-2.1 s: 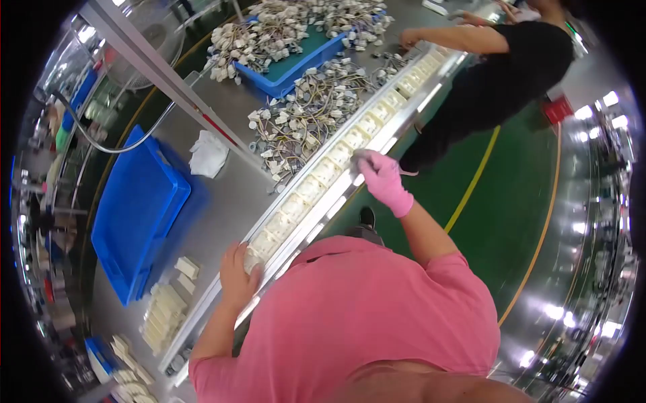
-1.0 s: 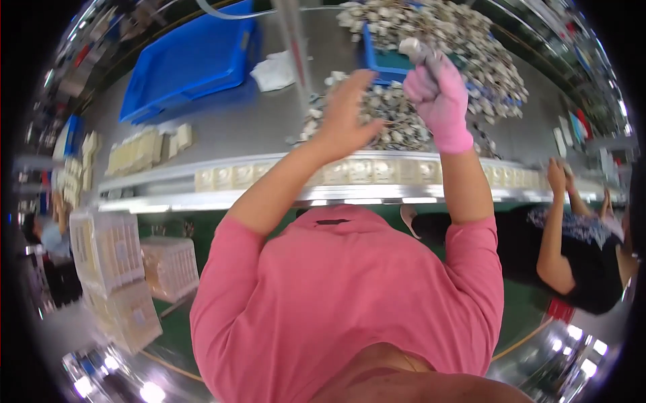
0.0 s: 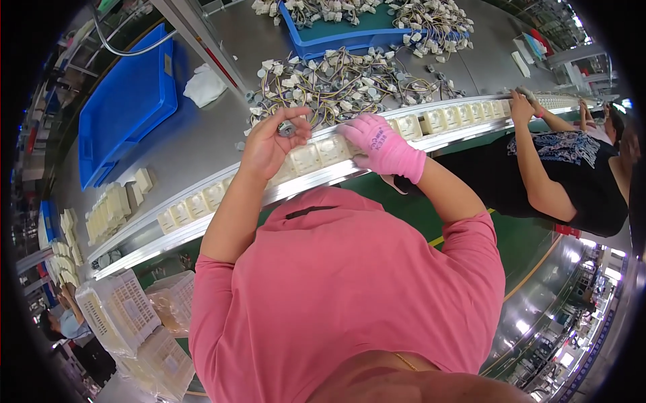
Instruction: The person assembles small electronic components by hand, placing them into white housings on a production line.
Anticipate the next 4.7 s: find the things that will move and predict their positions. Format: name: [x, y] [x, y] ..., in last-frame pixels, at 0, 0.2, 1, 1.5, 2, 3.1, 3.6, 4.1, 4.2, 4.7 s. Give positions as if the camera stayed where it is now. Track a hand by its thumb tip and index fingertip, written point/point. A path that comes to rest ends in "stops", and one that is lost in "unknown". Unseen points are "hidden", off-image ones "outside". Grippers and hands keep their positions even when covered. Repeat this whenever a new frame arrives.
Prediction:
wired component with round metal end and white plug: [288, 128] [292, 123] [308, 138] [294, 138] [294, 137] [307, 148] [321, 143] [328, 135] [329, 134] [329, 141]
left hand: [281, 109]/[306, 110] [284, 103]/[304, 96] [309, 142]/[303, 145] [305, 145]/[303, 138] [302, 148]/[300, 140] [308, 148]/[305, 145] [319, 142]/[316, 138] [322, 139]/[321, 134] [323, 140]/[322, 136] [322, 147]/[321, 139]
right hand: [357, 158]/[341, 130] [333, 156]/[322, 124] [323, 149]/[326, 138] [314, 160]/[314, 145] [312, 158]/[316, 151] [334, 156]/[324, 145] [327, 140]/[329, 131] [338, 137]/[337, 129] [340, 136]/[339, 128] [336, 141]/[338, 132]

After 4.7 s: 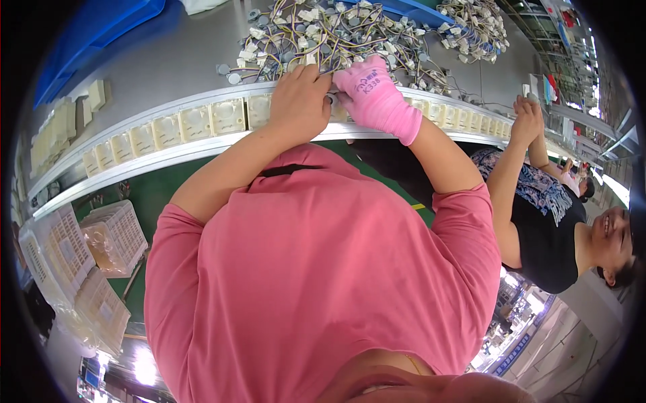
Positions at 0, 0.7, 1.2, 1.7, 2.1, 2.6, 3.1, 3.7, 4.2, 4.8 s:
wired component with round metal end and white plug: hidden outside [399, 13] [391, 30] [384, 11] [315, 42] [294, 91] [289, 90] [291, 92] [286, 96]
left hand: [323, 99]/[325, 89] [318, 99]/[319, 91] [314, 85]/[318, 74] [320, 44]/[322, 29] [344, 42]/[335, 58] [304, 22]/[316, 40] [285, 100]/[283, 92] [275, 100]/[273, 89] [272, 99]/[270, 89] [274, 94]/[271, 88]
right hand: [340, 96]/[346, 88] [403, 8]/[394, 7] [401, 11]/[397, 13] outside outside [305, 51]/[304, 43] [293, 116]/[301, 98] [284, 113]/[292, 108] [280, 111]/[288, 106] [289, 96]/[287, 86]

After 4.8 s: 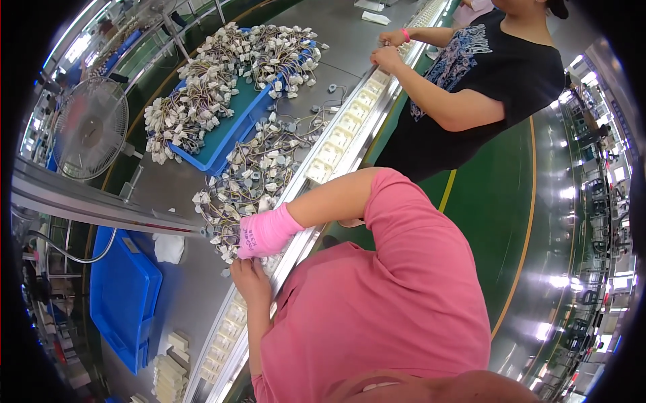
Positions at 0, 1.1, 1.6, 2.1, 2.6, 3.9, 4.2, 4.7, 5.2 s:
wired component with round metal end and white plug: hidden hidden hidden hidden [195, 207] [230, 278] [237, 277] [243, 280] [242, 281]
left hand: [256, 260]/[252, 258] [261, 251]/[256, 251] [265, 255]/[259, 249] [261, 257]/[255, 250] [244, 258]/[228, 247] [247, 277]/[244, 277] stops
right hand: [261, 253]/[254, 250] [268, 242]/[263, 237] [272, 238]/[267, 235] [240, 206]/[233, 198] [211, 192]/[220, 189] [261, 277]/[253, 268] [262, 275]/[259, 269] [258, 284]/[258, 277] [252, 275]/[243, 271]

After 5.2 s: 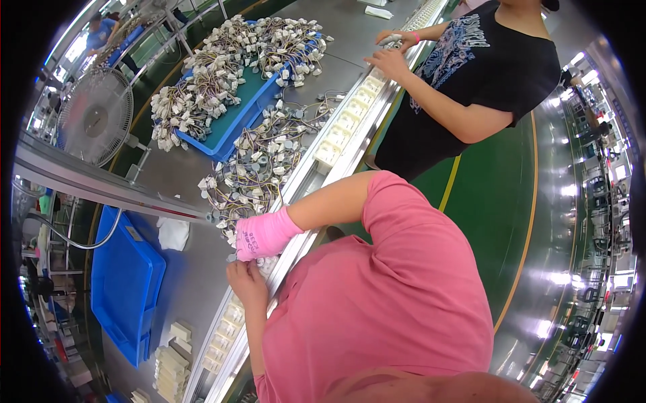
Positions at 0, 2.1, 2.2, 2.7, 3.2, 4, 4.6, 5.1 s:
wired component with round metal end and white plug: hidden hidden hidden [221, 172] [211, 168] [209, 279] [233, 279] [234, 277]
left hand: [253, 263]/[249, 263] [261, 256]/[256, 253] [259, 257]/[254, 253] [253, 261]/[249, 258] [226, 255]/[212, 243] [205, 255]/[218, 238] [248, 276]/[245, 276] [249, 277]/[244, 273]
right hand: [259, 258]/[250, 254] [237, 211]/[232, 200] [238, 206]/[233, 195] [226, 153]/[228, 156] [212, 143]/[209, 149] [224, 269]/[212, 255] [261, 275]/[254, 264] [259, 279]/[254, 270]

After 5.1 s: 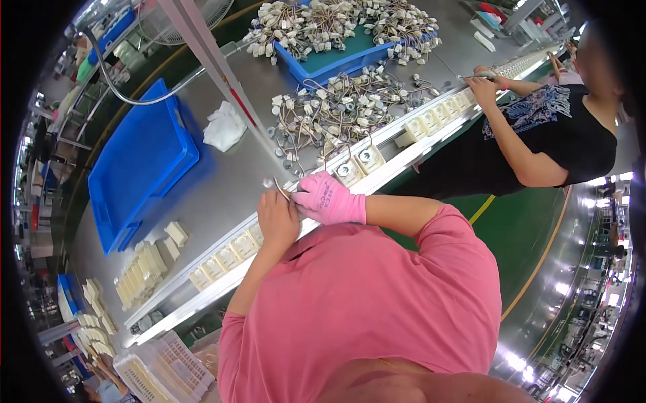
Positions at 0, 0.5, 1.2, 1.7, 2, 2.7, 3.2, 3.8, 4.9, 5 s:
wired component with round metal end and white plug: [287, 192] [271, 184] [289, 197] [287, 200] [294, 198] [300, 199] stops
wired component with round metal end and white plug: hidden hidden hidden hidden hidden hidden [318, 74] [262, 138] [269, 202] [269, 207]
left hand: [291, 203]/[289, 197] [292, 202]/[288, 197] [294, 199]/[289, 196] [293, 199]/[291, 195] [298, 198]/[295, 195] [300, 199]/[296, 195] [299, 203]/[295, 198] [268, 174]/[247, 150] [270, 200]/[266, 213] [274, 210]/[269, 215]
right hand: [302, 209]/[301, 198] [292, 199]/[285, 189] [310, 196]/[302, 187] [308, 199]/[301, 193] [311, 188]/[306, 185] [301, 144]/[293, 136] [327, 84]/[327, 94] [271, 125]/[268, 138] [278, 211]/[276, 197] [282, 217]/[282, 202]

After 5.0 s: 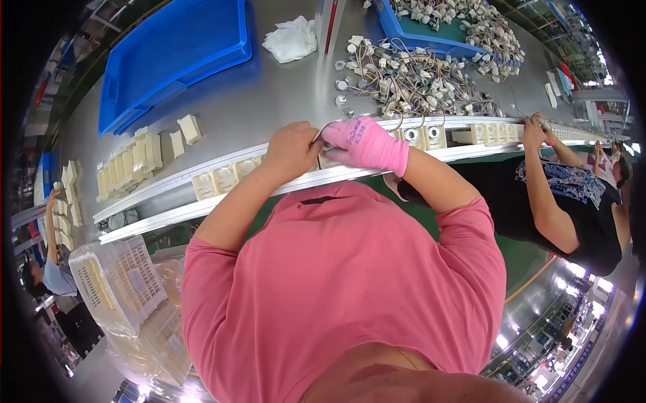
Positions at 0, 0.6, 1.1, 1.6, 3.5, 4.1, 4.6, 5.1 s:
wired component with round metal end and white plug: [320, 136] [325, 140] [328, 143] [329, 142] [323, 149] hidden hidden hidden
wired component with round metal end and white plug: hidden hidden hidden hidden [430, 24] [275, 123] [284, 122] [285, 135]
left hand: [320, 142]/[311, 145] [321, 150]/[320, 141] [322, 146]/[322, 139] [326, 144]/[322, 140] [319, 128]/[315, 107] [272, 98]/[296, 99] [287, 123]/[283, 132] [292, 151]/[289, 146]
right hand: [327, 152]/[331, 137] [331, 159]/[331, 148] [338, 141]/[331, 131] [344, 143]/[340, 131] [422, 34]/[419, 26] [295, 107]/[301, 95] [299, 146]/[302, 133] [304, 164]/[309, 148]

